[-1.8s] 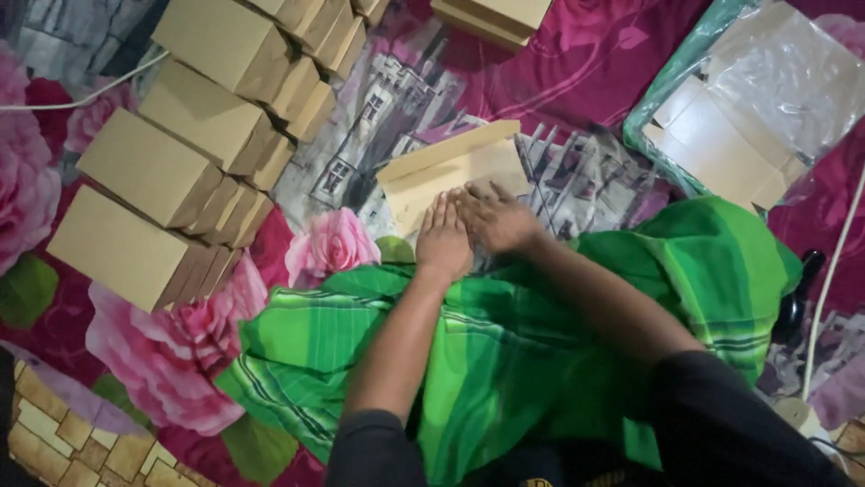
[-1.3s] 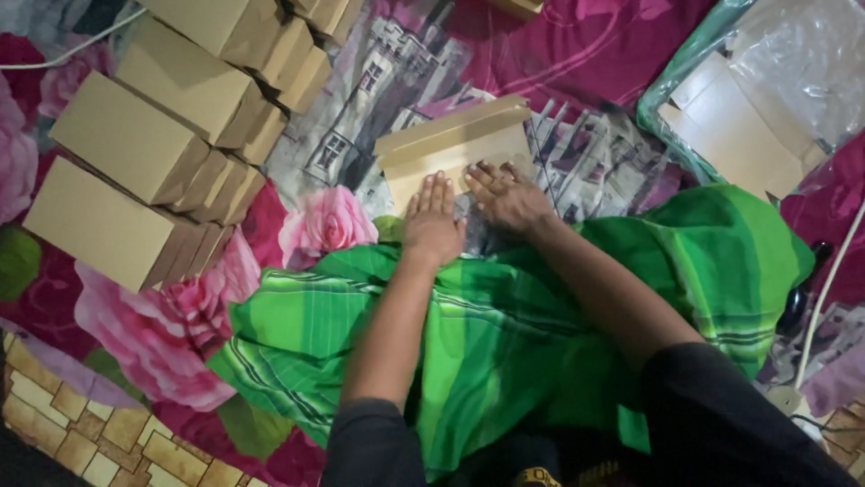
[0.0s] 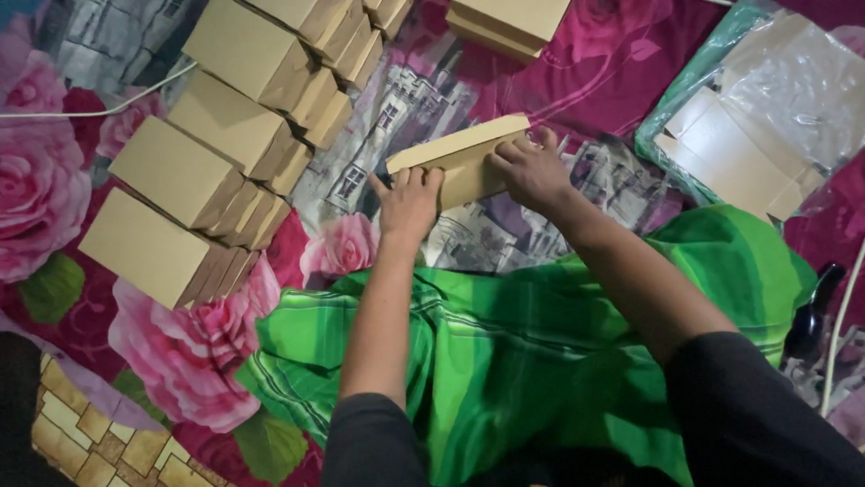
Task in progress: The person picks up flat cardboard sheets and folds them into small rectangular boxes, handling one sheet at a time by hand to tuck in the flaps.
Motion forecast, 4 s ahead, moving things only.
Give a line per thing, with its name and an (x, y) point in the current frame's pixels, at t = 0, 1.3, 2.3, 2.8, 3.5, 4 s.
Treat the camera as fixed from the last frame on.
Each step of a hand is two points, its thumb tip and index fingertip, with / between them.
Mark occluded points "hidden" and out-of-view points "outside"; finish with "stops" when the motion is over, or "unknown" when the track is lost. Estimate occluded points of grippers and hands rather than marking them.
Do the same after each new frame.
left hand: (429, 187)/(432, 183) (460, 193)/(452, 162) (456, 207)/(450, 170) (463, 195)/(450, 165) (408, 215)/(397, 182) (317, 227)/(318, 226)
right hand: (506, 171)/(491, 159) (467, 193)/(456, 160) (472, 193)/(463, 165) (461, 196)/(453, 164) (541, 172)/(527, 147) (617, 142)/(629, 154)

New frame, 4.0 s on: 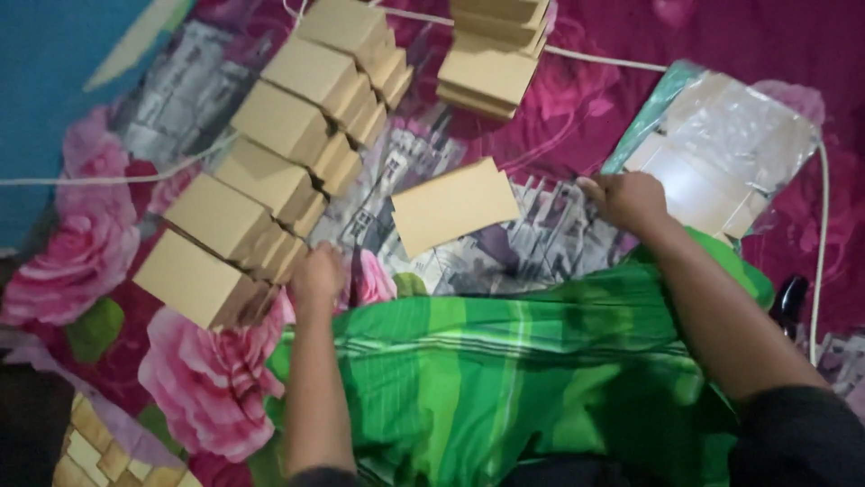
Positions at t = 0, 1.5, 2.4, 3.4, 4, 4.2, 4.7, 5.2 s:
black remote control: (788, 306) (788, 306) (778, 335) hidden hidden hidden hidden hidden
left hand: (331, 263)/(331, 264) (452, 268)/(457, 247) (457, 276)/(458, 258) (464, 280)/(460, 265) (465, 279)/(461, 264) (464, 279)/(461, 262) (465, 280)/(461, 264) (473, 269)/(471, 247)
right hand: (577, 182)/(592, 193) (812, 358)/(830, 348) (773, 338)/(803, 308) (756, 329)/(786, 326) (755, 329)/(821, 332) (755, 329)/(814, 335) (755, 327)/(804, 336) (756, 326)/(802, 334)

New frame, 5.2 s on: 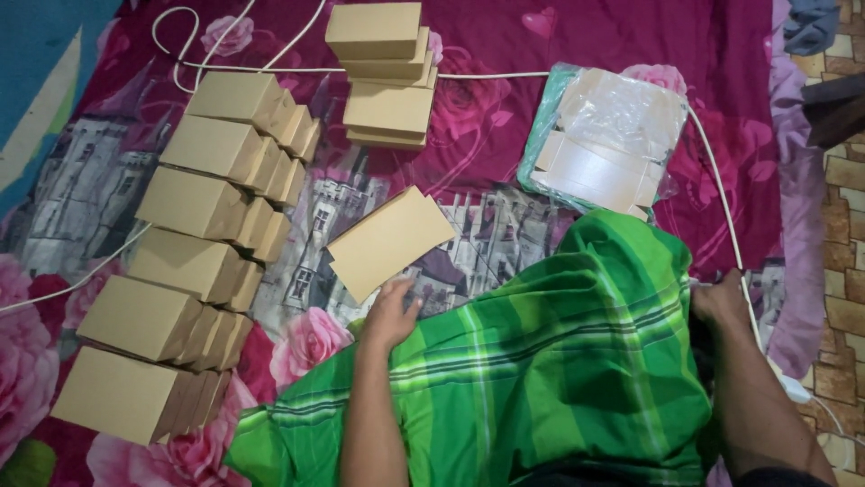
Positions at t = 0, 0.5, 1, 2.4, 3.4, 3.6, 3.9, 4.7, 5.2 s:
flat brown cardboard box sheet: (391, 243) (391, 243) (391, 243) (420, 242) (435, 221) (436, 221) (433, 217) stops
black remote control: hidden (707, 319) (719, 301) stops
left hand: (418, 300)/(413, 278) (327, 441)/(301, 336) (379, 284)/(383, 266) (380, 282)/(373, 264) (405, 308)/(407, 299) (409, 313)/(409, 300) (405, 298)/(404, 297) (403, 296)/(395, 284) (404, 296)/(386, 284)
right hand: (687, 281)/(727, 277) (703, 249)/(713, 244) (494, 230)/(490, 216) (459, 271)/(453, 256) (435, 302)/(434, 286) (432, 309)/(419, 286) (423, 305)/(419, 285) (415, 286)/(413, 283) (408, 290)/(414, 277)

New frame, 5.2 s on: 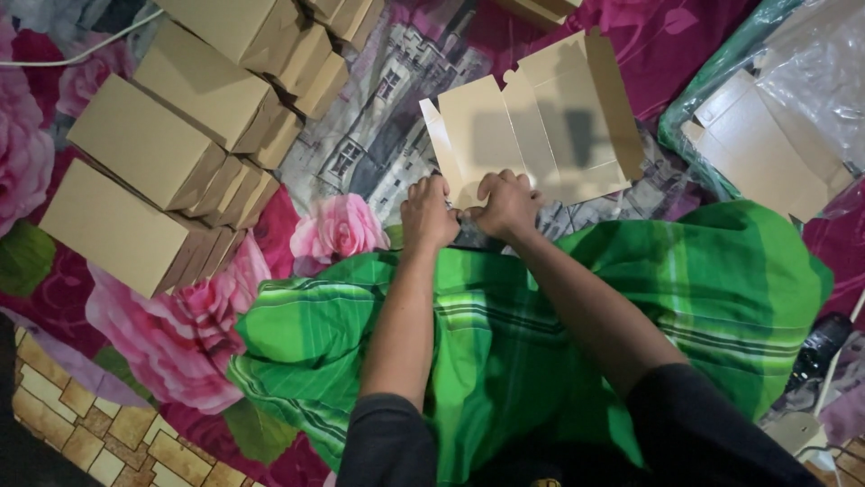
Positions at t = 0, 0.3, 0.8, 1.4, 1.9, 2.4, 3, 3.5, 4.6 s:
flat brown cardboard box sheet: (531, 127) (532, 125) (531, 127) (537, 132) (540, 137) (542, 150) (541, 150) (546, 164) (546, 164)
left hand: (460, 214)/(445, 194) (459, 213)/(445, 193) (457, 213)/(445, 194) (460, 216)/(457, 202) (485, 231)/(481, 219) (488, 224)/(486, 221) (490, 232)/(486, 227) (502, 245)/(490, 231) (498, 246)/(491, 232)
right hand: (469, 212)/(482, 199) (476, 210)/(485, 195) (466, 213)/(481, 196) (493, 214)/(488, 198) (522, 224)/(521, 206) (514, 224)/(517, 220) (551, 252)/(539, 226) (840, 336)/outside (797, 351)/(854, 319)

